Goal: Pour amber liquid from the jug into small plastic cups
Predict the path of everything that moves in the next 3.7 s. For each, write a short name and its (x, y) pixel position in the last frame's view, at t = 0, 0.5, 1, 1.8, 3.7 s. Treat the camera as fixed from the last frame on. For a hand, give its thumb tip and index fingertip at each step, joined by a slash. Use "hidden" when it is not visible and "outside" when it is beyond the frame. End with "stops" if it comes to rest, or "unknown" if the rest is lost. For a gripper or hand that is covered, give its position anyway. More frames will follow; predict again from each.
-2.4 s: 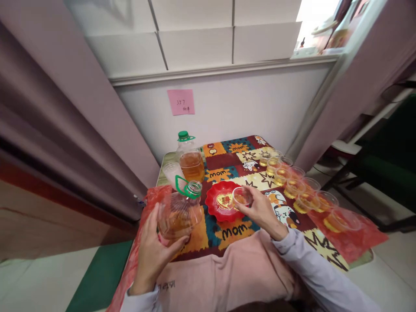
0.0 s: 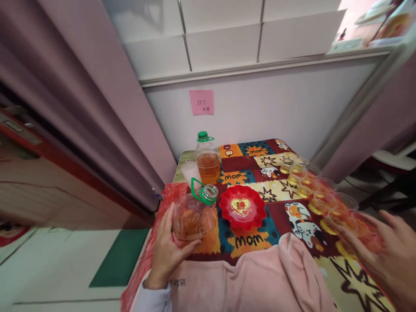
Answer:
open clear jug with green handle and pink label: (194, 215) (196, 221) (194, 223) (192, 218) (201, 222)
small clear plastic cup: hidden (188, 174) (185, 174) (241, 207) (247, 203)
left hand: (197, 235)/(173, 205) (197, 243)/(170, 212) (197, 244)/(169, 214) (197, 237)/(172, 207) (171, 229)/(175, 223)

